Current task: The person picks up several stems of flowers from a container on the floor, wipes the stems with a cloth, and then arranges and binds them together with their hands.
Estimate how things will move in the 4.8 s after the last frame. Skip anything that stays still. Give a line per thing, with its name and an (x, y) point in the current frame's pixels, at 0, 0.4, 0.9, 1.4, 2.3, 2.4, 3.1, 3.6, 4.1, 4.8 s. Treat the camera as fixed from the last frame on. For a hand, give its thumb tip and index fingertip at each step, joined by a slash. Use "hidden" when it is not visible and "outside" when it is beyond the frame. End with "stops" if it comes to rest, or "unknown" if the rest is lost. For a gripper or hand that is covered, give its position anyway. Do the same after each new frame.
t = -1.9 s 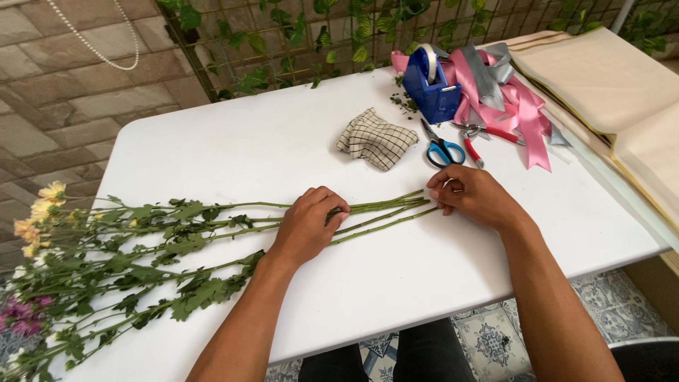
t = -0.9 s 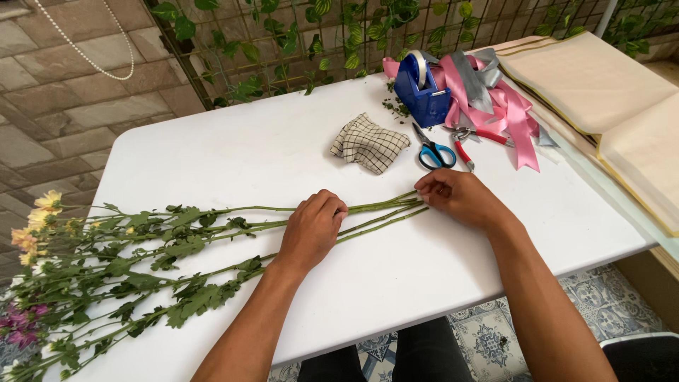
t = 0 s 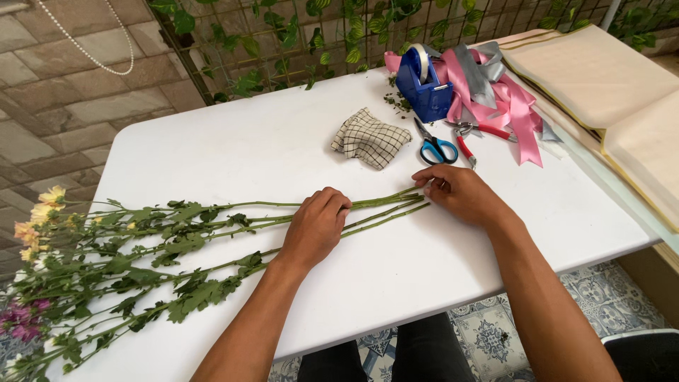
left hand: (345, 210)/(346, 209) (345, 210)/(347, 209) (345, 212)/(346, 210) (345, 213)/(347, 209) (355, 219)/(350, 208) (355, 220)/(350, 208) unknown
right hand: (428, 192)/(416, 180) (429, 191)/(414, 178) (430, 191)/(420, 186) (430, 188)/(421, 183) (427, 197)/(417, 184) (428, 196)/(417, 183) (426, 205)/(418, 193) (426, 209)/(420, 198) (426, 211)/(423, 207) (423, 206)/(422, 190)

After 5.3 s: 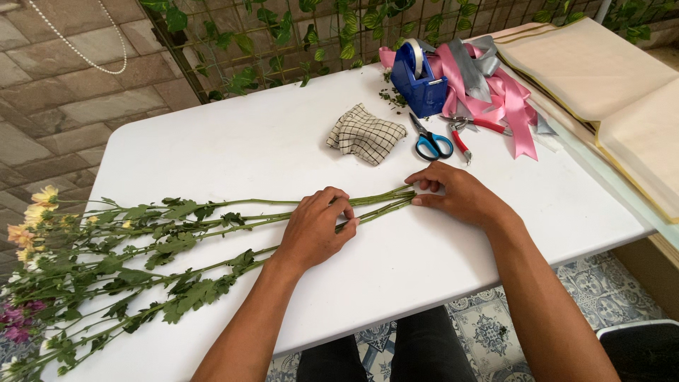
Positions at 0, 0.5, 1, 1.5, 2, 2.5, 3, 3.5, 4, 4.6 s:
bunch of mixed flower stems: (178, 249) (180, 249) (178, 246) (325, 203) stops
left hand: (352, 222)/(346, 222) (354, 220)/(353, 213) (359, 220)/(361, 203) (359, 211)/(357, 186) (653, 381)/(664, 379) outside outside outside outside outside
right hand: (416, 199)/(409, 179) (414, 200)/(408, 182) (414, 197)/(409, 173) (479, 252)/(479, 216) (622, 347)/(615, 331) outside outside (622, 363)/(617, 363) (637, 365)/(621, 370) (657, 381)/outside

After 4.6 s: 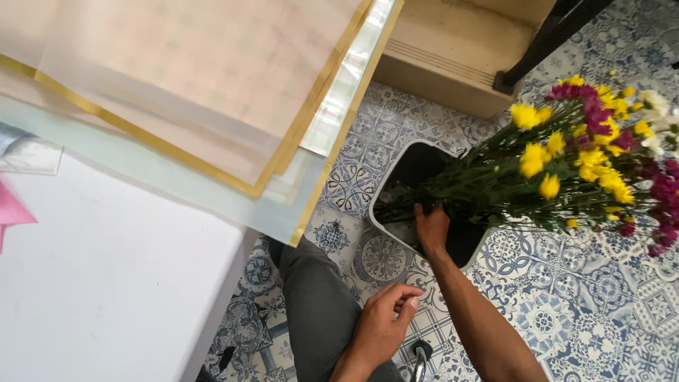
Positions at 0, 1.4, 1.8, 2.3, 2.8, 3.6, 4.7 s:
magenta chrysanthemum stem: (520, 170) (609, 171) (595, 138) (625, 124) outside hidden outside
left hand: (415, 298)/(422, 293) (416, 306)/(422, 294) (412, 307)/(418, 292) (408, 306)/(415, 291) (406, 312)/(413, 292) unknown
right hand: (418, 202)/(422, 207) (459, 207)/(462, 198) (456, 208)/(458, 201) (467, 194)/(468, 190) (521, 187)/(528, 178) unknown

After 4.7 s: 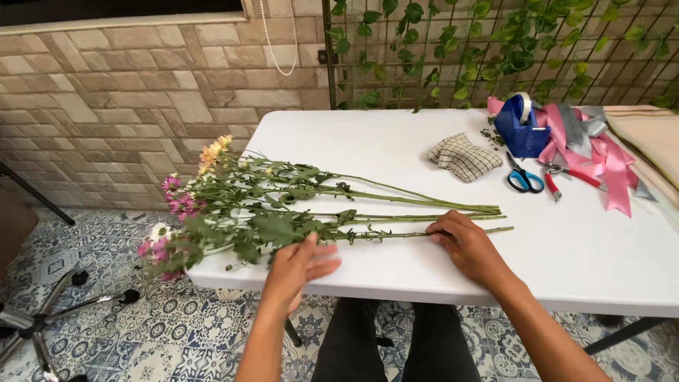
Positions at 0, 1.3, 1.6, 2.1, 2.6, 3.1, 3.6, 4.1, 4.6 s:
left hand: (312, 234)/(324, 239) (313, 248)/(346, 233) (337, 234)/(340, 230) (354, 222)/(356, 215) (431, 214)/(434, 207) (455, 212)/(453, 208) (453, 212)/(450, 211) stops
right hand: (434, 237)/(429, 233) (444, 236)/(438, 230) (444, 230)/(439, 227) (489, 195)/(485, 186) (492, 205)/(487, 200) (500, 207)/(495, 204) (499, 222)/(499, 218) (509, 217)/(508, 208) (510, 215)/(507, 212)

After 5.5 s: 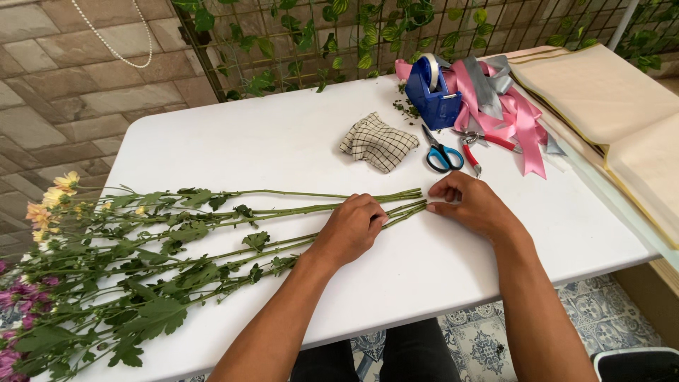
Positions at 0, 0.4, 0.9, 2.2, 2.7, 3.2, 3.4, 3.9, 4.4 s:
bunch of mixed flower stems: (186, 237) (191, 235) (192, 238) (189, 250) (180, 259) stops
left hand: (382, 219)/(381, 222) (379, 211)/(383, 206) (375, 206)/(377, 205) (386, 220)/(384, 210) (386, 221)/(384, 210) (386, 220)/(383, 210) (386, 221)/(383, 209) (387, 221)/(380, 201) (386, 221)/(380, 207)
right hand: (434, 209)/(430, 199) (431, 208)/(428, 198) (432, 208)/(428, 199) (411, 214)/(404, 193) (407, 212)/(401, 197) stops

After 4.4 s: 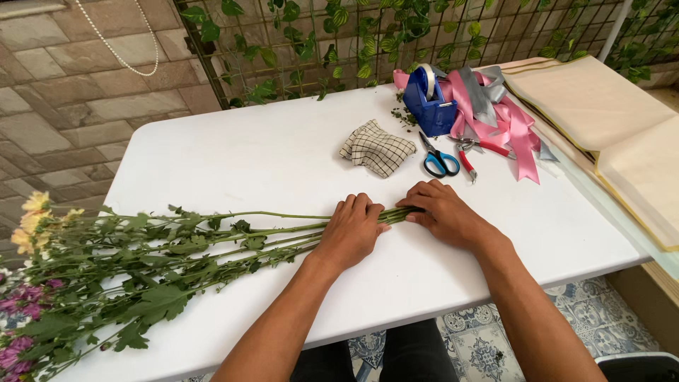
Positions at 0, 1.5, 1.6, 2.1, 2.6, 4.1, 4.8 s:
left hand: (385, 224)/(379, 211) (383, 212)/(378, 211) (383, 211)/(380, 209) (385, 204)/(378, 205) (386, 205)/(381, 203) (384, 205)/(378, 209) (395, 212)/(382, 212)
right hand: (405, 217)/(401, 205) (405, 209)/(400, 201) (407, 207)/(399, 198) (416, 212)/(409, 180) (428, 196)/(416, 186) (429, 182)/(409, 189) (414, 184)/(409, 202)

